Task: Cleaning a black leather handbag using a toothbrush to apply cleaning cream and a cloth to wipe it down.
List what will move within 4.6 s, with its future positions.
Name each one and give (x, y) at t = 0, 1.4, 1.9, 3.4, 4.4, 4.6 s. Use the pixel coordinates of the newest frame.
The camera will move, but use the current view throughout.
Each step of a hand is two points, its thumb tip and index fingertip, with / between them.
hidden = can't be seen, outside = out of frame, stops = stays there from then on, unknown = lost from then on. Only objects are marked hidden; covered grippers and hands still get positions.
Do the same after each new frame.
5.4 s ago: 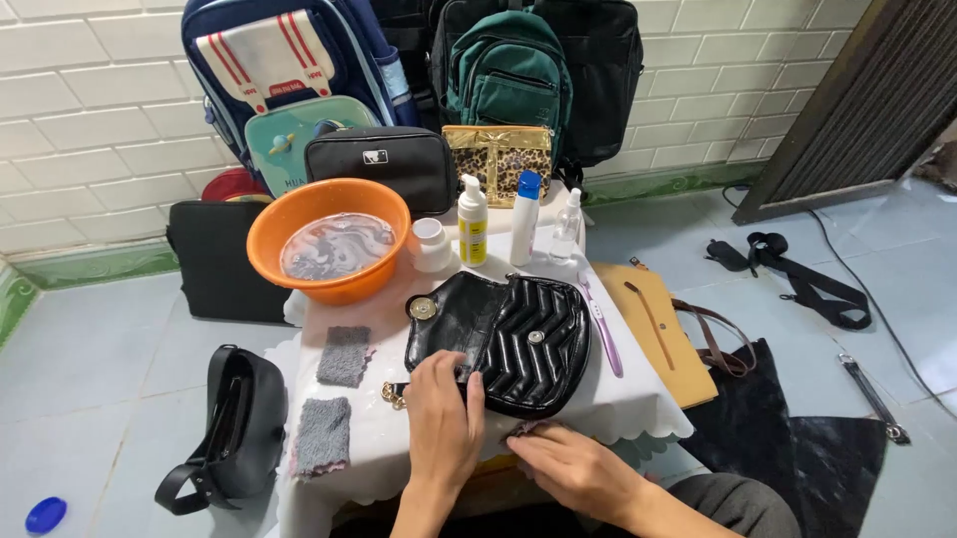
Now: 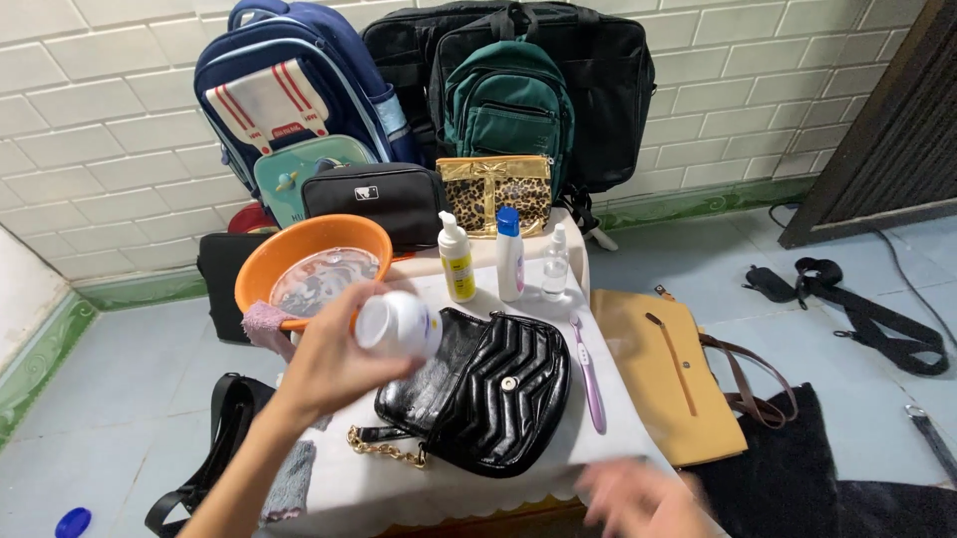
white cream jar: (398, 327) (397, 389) (405, 387) (388, 375) stops
purple and white toothbrush: (588, 374) (539, 424) (497, 434) (547, 383) (548, 366) (536, 377)
left hand: (418, 369)/(392, 295) (419, 413)/(381, 364) (426, 415)/(393, 361) (408, 404)/(371, 346) stops
right hand: (630, 459)/(619, 456) (572, 452)/(584, 419) (507, 465)/(512, 445) (584, 397)/(588, 380) (554, 396)/(564, 377) (544, 405)/(547, 387)

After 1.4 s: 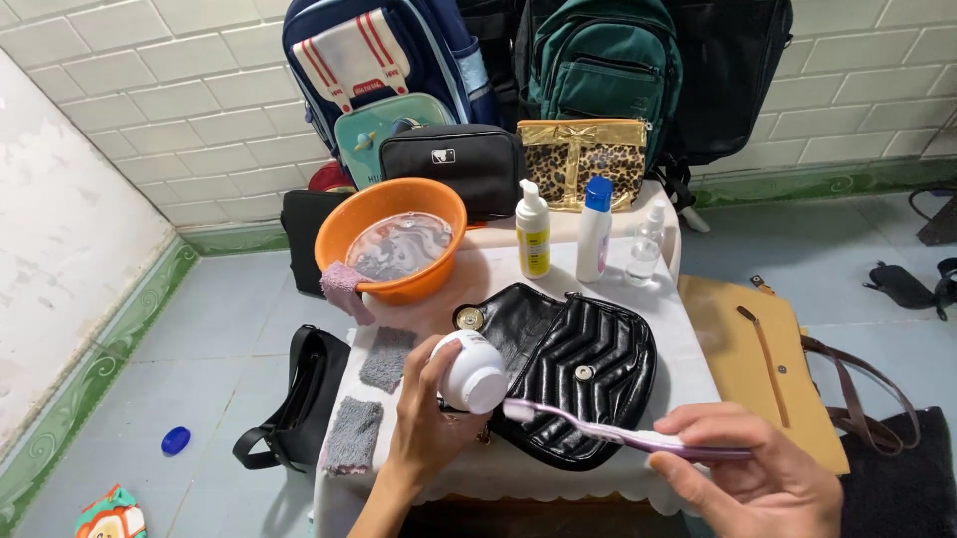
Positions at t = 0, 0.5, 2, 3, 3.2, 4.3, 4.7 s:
white cream jar: (470, 372) (478, 371) (461, 356) stops
purple and white toothbrush: (625, 435) (577, 438) (635, 389) (637, 370) (622, 380) (666, 417) (653, 423)
left hand: (488, 398)/(457, 345) (496, 402)/(469, 344) (478, 387)/(447, 325) (477, 386)/(443, 323) stops
right hand: (663, 472)/(682, 440) (587, 474)/(597, 455) (679, 411)/(684, 392) (642, 405)/(657, 386) (629, 412)/(636, 394) (703, 443)/(715, 434) (687, 448)/(699, 435)

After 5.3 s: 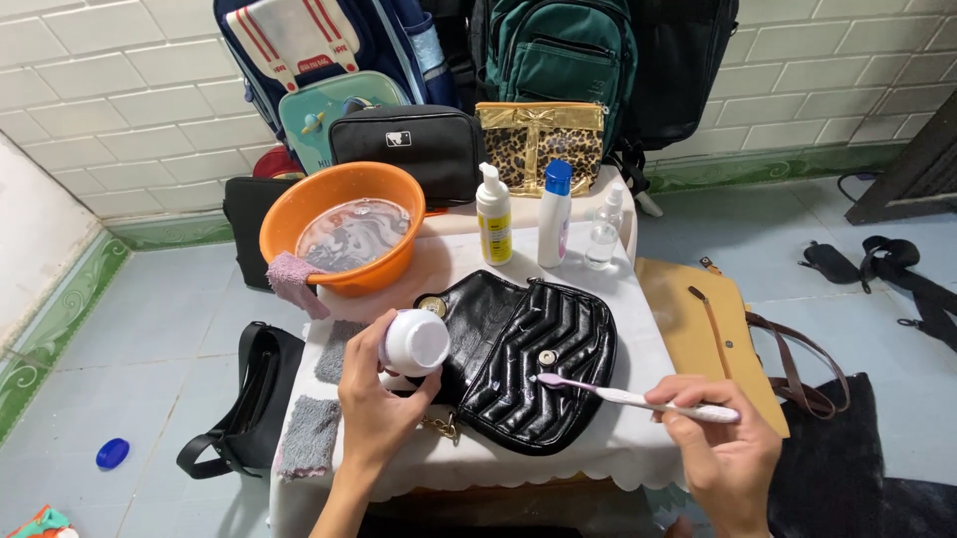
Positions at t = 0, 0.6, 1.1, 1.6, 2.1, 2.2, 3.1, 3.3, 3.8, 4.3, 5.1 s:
white cream jar: (413, 342) (411, 343) (413, 344) (412, 346) (415, 345) (412, 345) (413, 343) (410, 343) (377, 342) (386, 342) (443, 244)
purple and white toothbrush: (634, 399) (649, 377) (646, 367) (626, 343) (607, 339) (605, 351) (495, 408) (528, 388) (504, 356) (506, 362) (572, 362)
left hand: (434, 374)/(394, 313) (435, 373)/(394, 312) (435, 375)/(395, 313) (434, 375)/(394, 313) (434, 376)/(395, 314) (433, 376)/(393, 314) (424, 375)/(407, 326) (426, 371)/(398, 322) (406, 365)/(348, 317) (419, 358)/(357, 316) (459, 263)/(431, 270)
right hand: (673, 421)/(683, 407) (692, 402)/(702, 391) (677, 392)/(690, 381) (639, 382)/(641, 366) (620, 375)/(621, 363) (634, 381)/(633, 368) (517, 442)/(520, 426) (553, 412)/(559, 399) (526, 386)/(513, 366) (522, 383)/(501, 360) (594, 387)/(596, 382)

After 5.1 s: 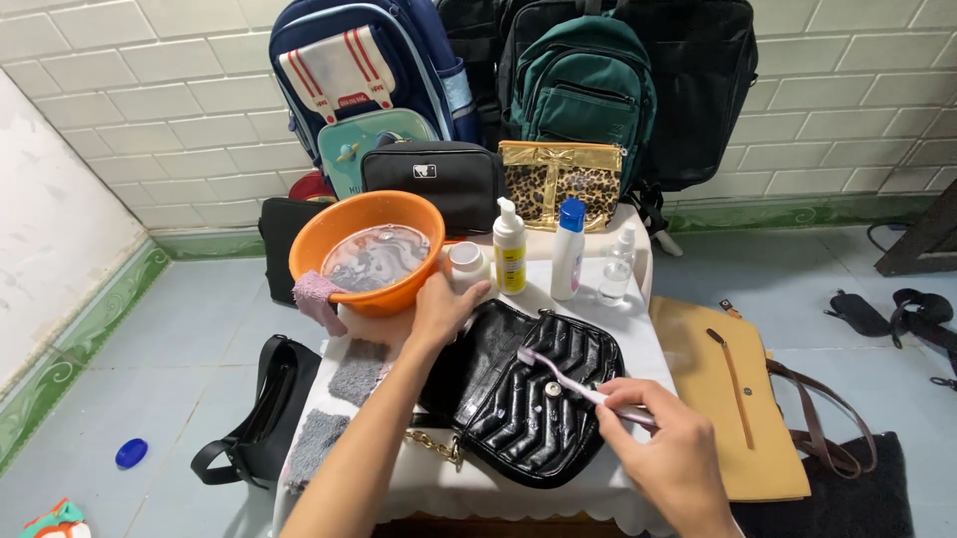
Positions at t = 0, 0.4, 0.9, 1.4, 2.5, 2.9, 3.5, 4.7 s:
purple and white toothbrush: (586, 392) (534, 348) (514, 357) (501, 356) (512, 352) (533, 347) (534, 341) (470, 360)
black quilted leather handbag: (526, 389) (520, 376) (496, 379) (495, 379) (490, 380) (488, 384) (495, 381) (500, 362)
left hand: (482, 286)/(455, 292) (441, 376)/(435, 356) (429, 382)/(428, 364) (429, 387)/(429, 375) (428, 389)/(426, 375) (429, 389)/(424, 377) (427, 389)/(423, 370) (420, 382)/(415, 361)
right hand: (607, 418)/(609, 413) (558, 367)/(557, 366) (543, 383)/(541, 376) (534, 373)/(524, 368) (543, 385)/(528, 373) (552, 387)/(553, 380) (532, 390)/(550, 389) (499, 396)/(495, 361)

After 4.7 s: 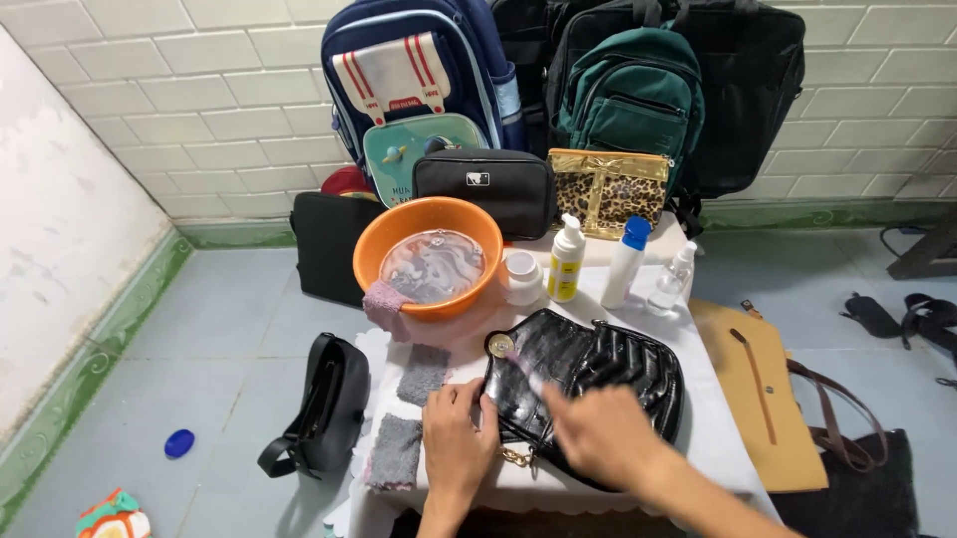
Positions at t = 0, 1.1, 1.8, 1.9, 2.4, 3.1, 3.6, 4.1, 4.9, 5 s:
purple and white toothbrush: (534, 380) (538, 412) (547, 395) (531, 422) (524, 387) (552, 436) (545, 449) (582, 362) (575, 346) (592, 360)
right hand: (564, 415)/(557, 380) (563, 455)/(558, 408) (562, 449)/(555, 409) (560, 473)/(548, 425) (543, 447)/(540, 403) (575, 483)/(582, 437) (544, 514)/(554, 501) (571, 422)/(585, 389) (574, 393)/(587, 376) (576, 410)/(586, 402)

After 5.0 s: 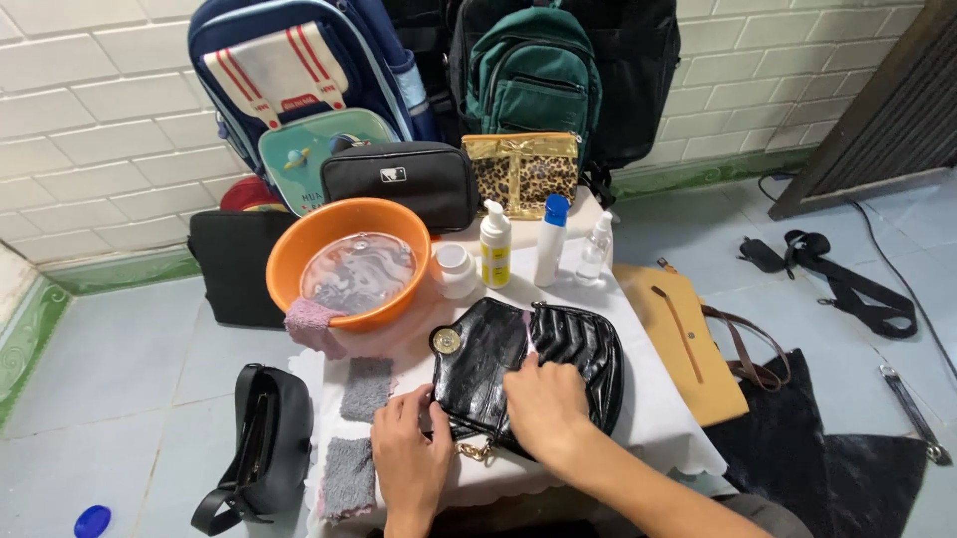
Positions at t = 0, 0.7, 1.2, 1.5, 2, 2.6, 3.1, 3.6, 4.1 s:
purple and white toothbrush: (529, 339) (496, 344) (478, 353) (480, 350) (498, 358) (533, 333) (528, 326) (507, 328) (537, 341)
right hand: (522, 390)/(530, 380) (516, 384)/(522, 362) (513, 385)/(503, 354) (510, 385)/(497, 349) (528, 394)/(524, 360) (547, 396)/(546, 365) (530, 383)/(542, 353) (527, 374)/(530, 355) (555, 373)/(561, 364)

